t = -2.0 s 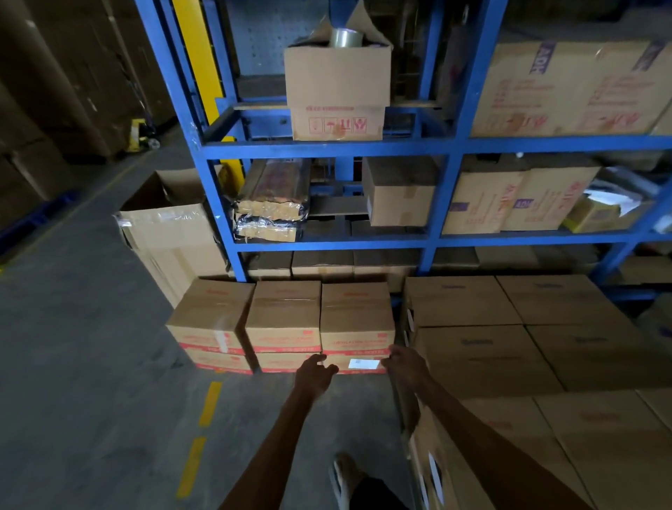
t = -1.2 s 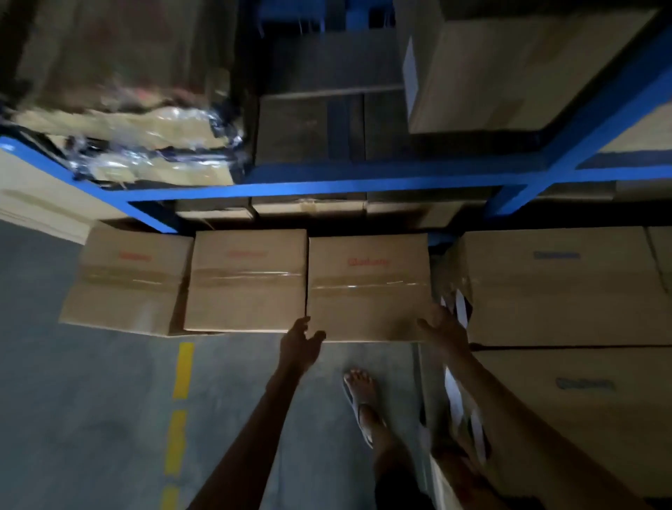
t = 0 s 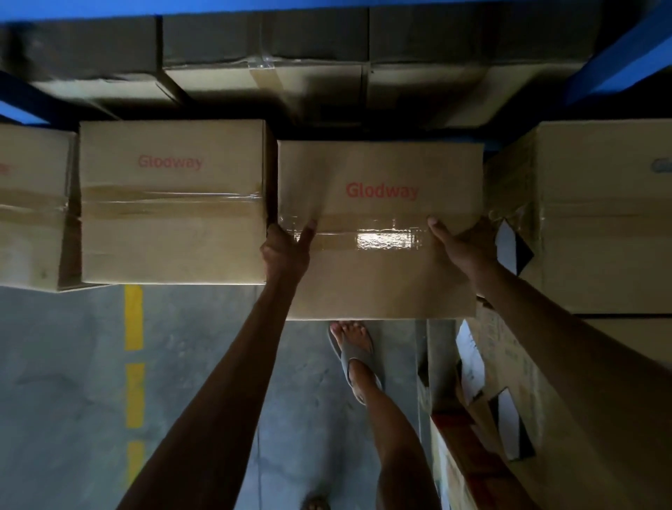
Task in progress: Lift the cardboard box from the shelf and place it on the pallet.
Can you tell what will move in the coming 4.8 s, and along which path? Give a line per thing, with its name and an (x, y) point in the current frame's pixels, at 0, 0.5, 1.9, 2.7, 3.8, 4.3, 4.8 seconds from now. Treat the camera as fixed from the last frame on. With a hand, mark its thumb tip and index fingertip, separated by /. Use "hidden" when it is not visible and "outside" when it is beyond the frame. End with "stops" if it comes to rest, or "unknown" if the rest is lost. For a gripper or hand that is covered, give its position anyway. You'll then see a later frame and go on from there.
Glodway cardboard box: (380, 229) outside hidden outside outside outside outside
left hand: (312, 221)/(289, 229) outside unknown
right hand: (425, 212)/(474, 210) outside unknown

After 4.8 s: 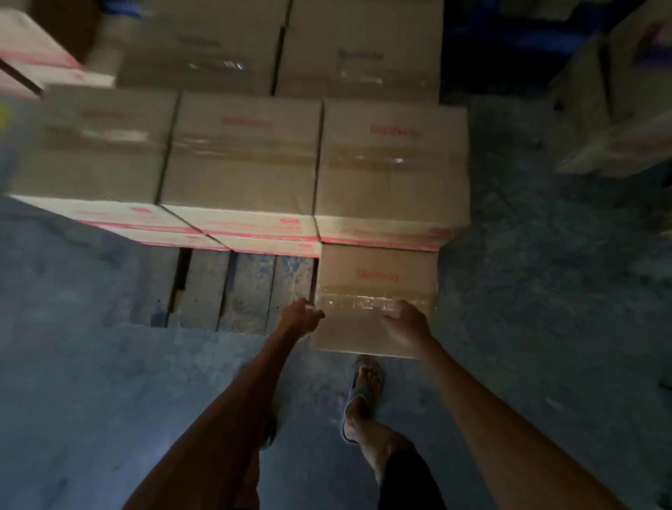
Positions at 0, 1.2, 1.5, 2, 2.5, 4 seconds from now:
left hand: (323, 313)/(313, 311) outside outside outside outside outside
right hand: (381, 315)/(391, 308) outside outside outside outside outside

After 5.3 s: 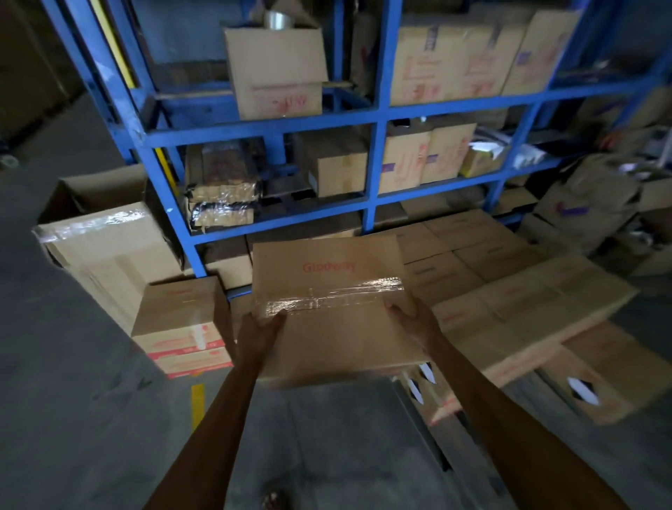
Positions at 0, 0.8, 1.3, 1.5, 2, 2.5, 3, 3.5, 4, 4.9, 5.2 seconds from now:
Glodway cardboard box: (334, 307) (641, 453) outside (658, 404) (597, 409) (564, 400) (558, 401) (562, 400) (569, 402) stops
left hand: (287, 309)/(261, 307) (616, 454)/(549, 437) (659, 412)/(615, 417) (651, 405)/(618, 415) (596, 415)/(579, 421) (565, 412)/(547, 418) (560, 414)/(543, 421) (562, 412)/(545, 419) (576, 412)/(571, 419) (446, 467)/(410, 473) (328, 380)/(298, 391)
right hand: (385, 302)/(397, 300) outside outside outside (640, 391)/(633, 389) (603, 385)/(607, 387) (598, 388)/(602, 383) (608, 406)/(600, 383) (610, 406)/(597, 395) (474, 432)/(453, 402) (361, 363)/(353, 345)

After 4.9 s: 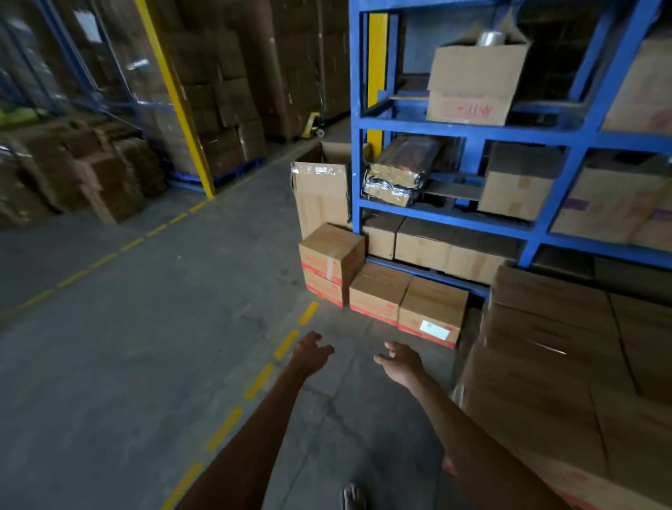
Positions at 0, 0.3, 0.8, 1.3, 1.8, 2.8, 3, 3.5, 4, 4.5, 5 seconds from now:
Glodway cardboard box: (332, 252) (332, 252) (332, 252) (332, 252) (336, 260) (333, 250) (331, 238) (353, 273) (403, 420) outside outside
left hand: (335, 349)/(320, 343) (325, 275)/(312, 275) (312, 229)/(306, 230) (309, 215)/(304, 216) (321, 233)/(309, 233) (310, 219)/(296, 225) (302, 207)/(287, 215) (309, 229)/(297, 233) (339, 361)/(326, 361) (438, 450)/(399, 433) (460, 495)/(426, 481)
right hand: (373, 358)/(387, 347) (354, 286)/(365, 281) (337, 236)/(348, 235) (333, 217)/(342, 219) (341, 239)/(358, 244) (338, 224)/(349, 235) (333, 211)/(346, 222) (355, 249)/(375, 264) (428, 429)/(462, 451) outside outside

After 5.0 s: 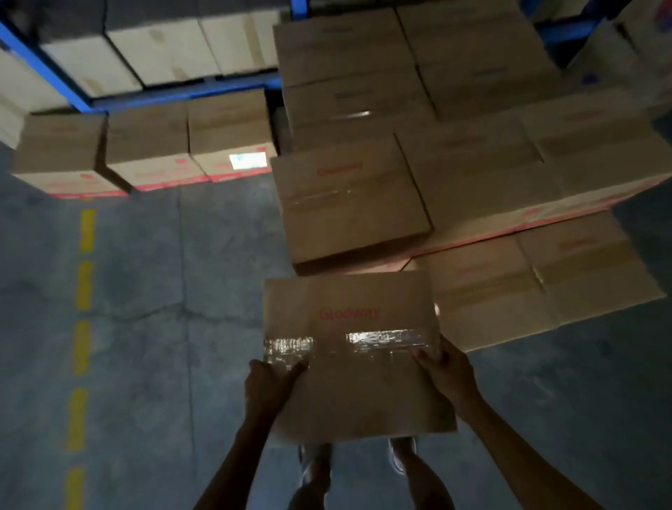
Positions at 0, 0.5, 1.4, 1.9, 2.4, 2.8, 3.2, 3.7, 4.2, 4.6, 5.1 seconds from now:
Glodway cardboard box: (355, 355) (364, 329) (369, 320) (362, 321) stops
left hand: (306, 363)/(270, 372) (332, 346)/(309, 358) (343, 338)/(320, 343) (328, 343)/(312, 343) (68, 324)/(63, 311) (39, 166)/(36, 165) (58, 59)/(58, 71) (132, 68)/(130, 74) (198, 121)/(189, 125) (203, 126)/(191, 132) (189, 103)/(176, 110)
right hand: (411, 349)/(422, 337) (403, 318)/(415, 317) (414, 323)/(419, 304) (367, 358)/(375, 333) (174, 297)/(208, 261) (140, 167)/(168, 151) (145, 83)/(170, 90) (194, 74)/(209, 76) (252, 110)/(272, 107) (255, 116)/(273, 124) (246, 88)/(265, 104)

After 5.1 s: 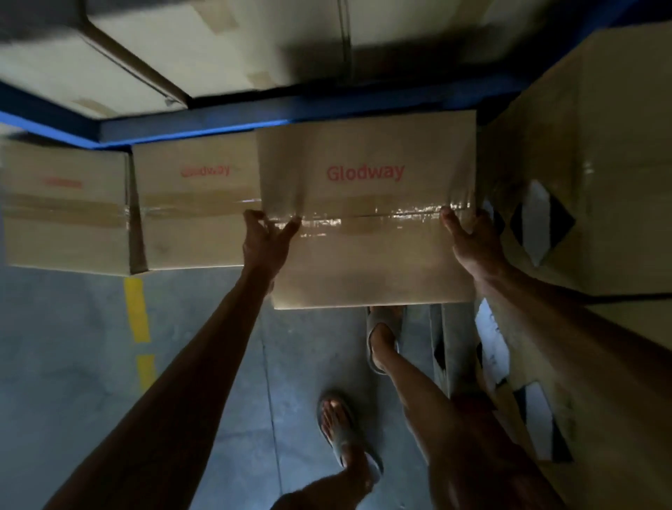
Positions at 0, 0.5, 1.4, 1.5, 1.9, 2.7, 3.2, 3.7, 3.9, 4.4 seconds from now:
Glodway cardboard box with white label: (368, 210) (376, 416) hidden hidden hidden hidden outside outside outside outside

